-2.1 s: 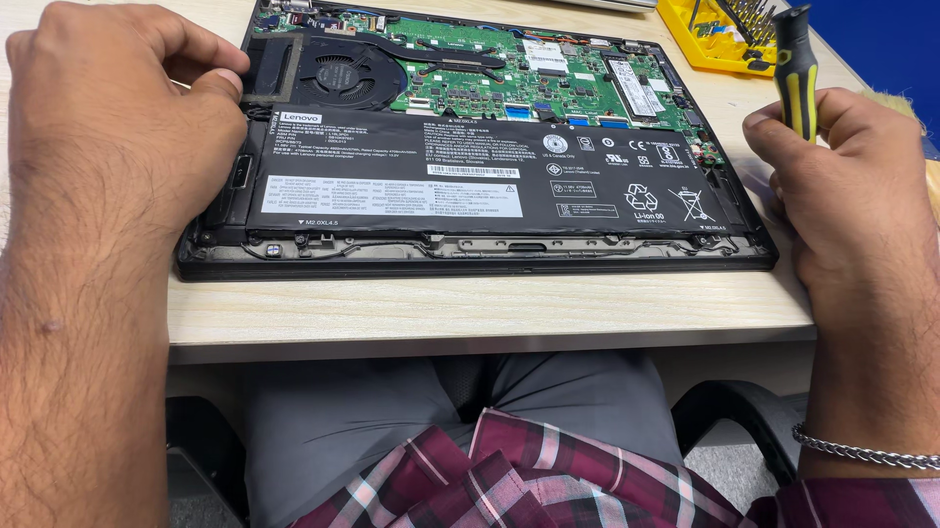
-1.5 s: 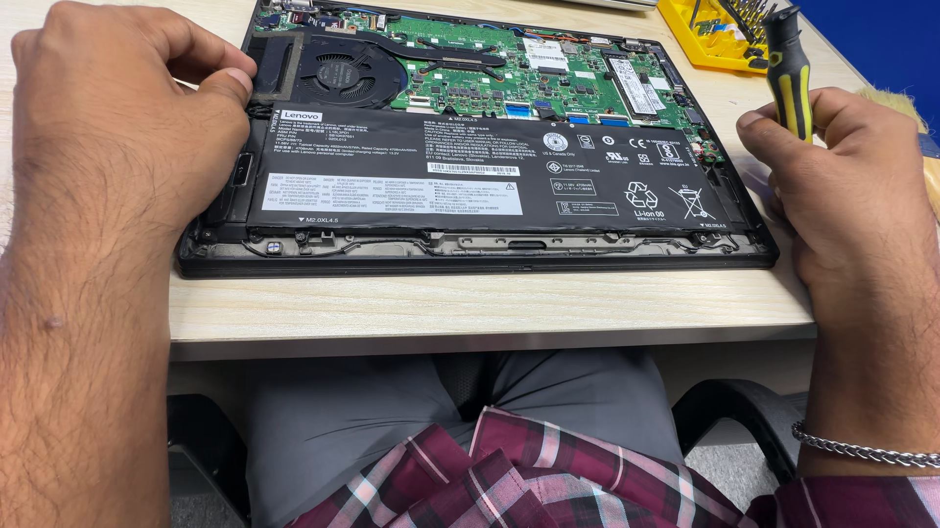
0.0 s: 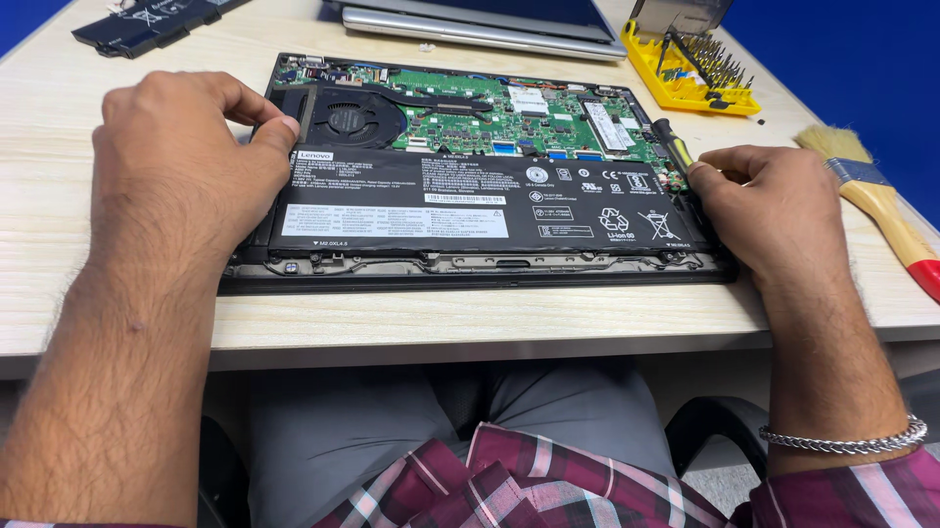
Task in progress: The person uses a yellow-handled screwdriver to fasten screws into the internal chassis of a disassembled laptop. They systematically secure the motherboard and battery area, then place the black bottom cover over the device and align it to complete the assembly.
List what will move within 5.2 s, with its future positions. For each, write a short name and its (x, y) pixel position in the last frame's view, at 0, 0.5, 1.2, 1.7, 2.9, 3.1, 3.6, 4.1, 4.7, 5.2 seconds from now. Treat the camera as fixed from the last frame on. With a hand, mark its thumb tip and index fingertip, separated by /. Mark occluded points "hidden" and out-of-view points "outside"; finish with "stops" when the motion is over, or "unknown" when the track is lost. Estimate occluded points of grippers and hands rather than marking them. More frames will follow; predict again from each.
black laptop bottom cover: (482, 10) (482, 10) outside outside (487, 208) (491, 198) (493, 213) (499, 215) (502, 198) (502, 194)
left hand: (285, 134)/(265, 132) (337, 123)/(323, 97) outside outside (275, 257)/(246, 249) (276, 255)/(251, 227) (282, 254)/(263, 242) (292, 252)/(268, 230) stops
right hand: (700, 173)/(711, 164) (678, 86)/(697, 62) (554, 25)/(605, 32) outside (678, 248)/(682, 224) (680, 249)/(683, 222) (682, 245)/(684, 227) (694, 238)/(689, 216) (695, 236)/(697, 206) (691, 236)/(692, 209)

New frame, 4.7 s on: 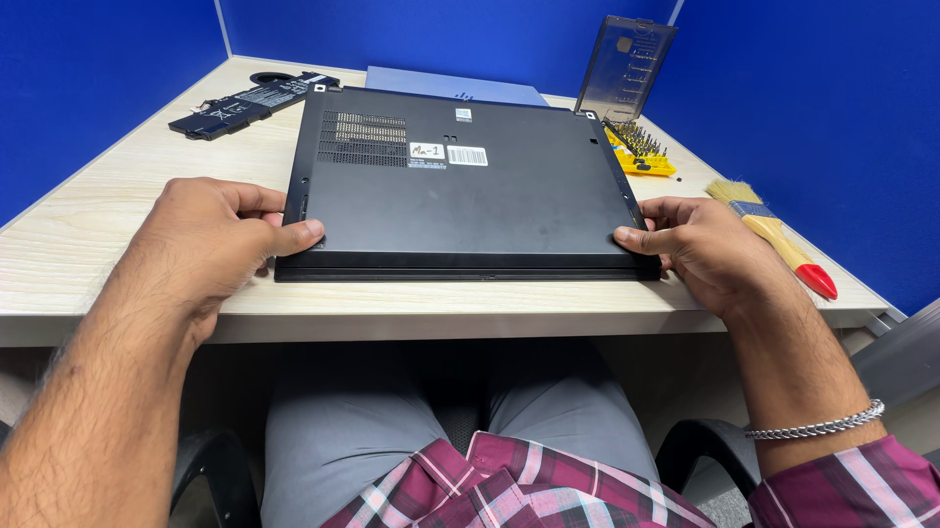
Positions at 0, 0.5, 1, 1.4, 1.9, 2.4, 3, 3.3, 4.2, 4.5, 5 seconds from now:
black laptop bottom cover: (461, 170) (460, 168) (460, 176) (461, 186) (457, 195) (456, 196) (460, 180) stops

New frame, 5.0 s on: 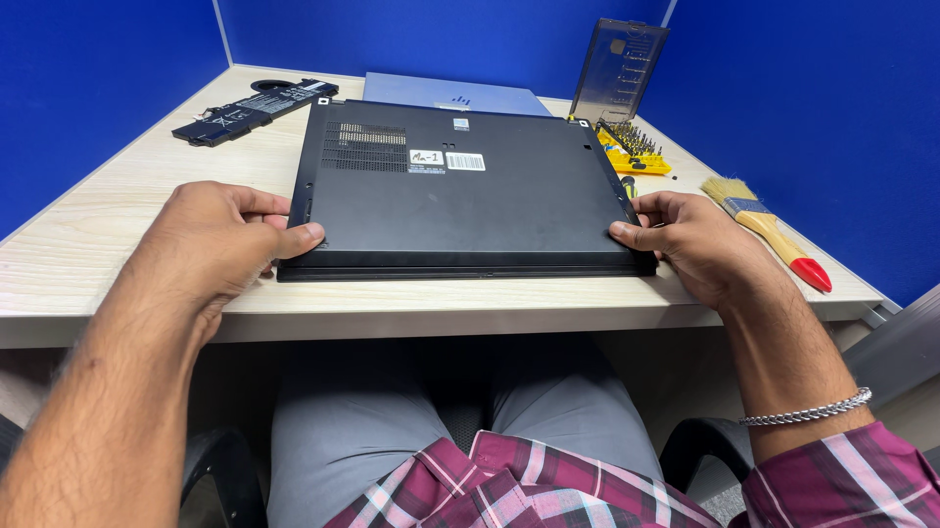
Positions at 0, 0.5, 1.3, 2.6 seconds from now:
black laptop bottom cover: (460, 176) (458, 171) (471, 98) (448, 138)
left hand: (317, 243)/(289, 221) (316, 244)/(290, 220) (318, 69)/(308, 37) (276, 198)/(267, 187)
right hand: (613, 231)/(617, 219) (613, 226)/(618, 212) (685, 83)/(645, 114) (618, 218)/(614, 187)

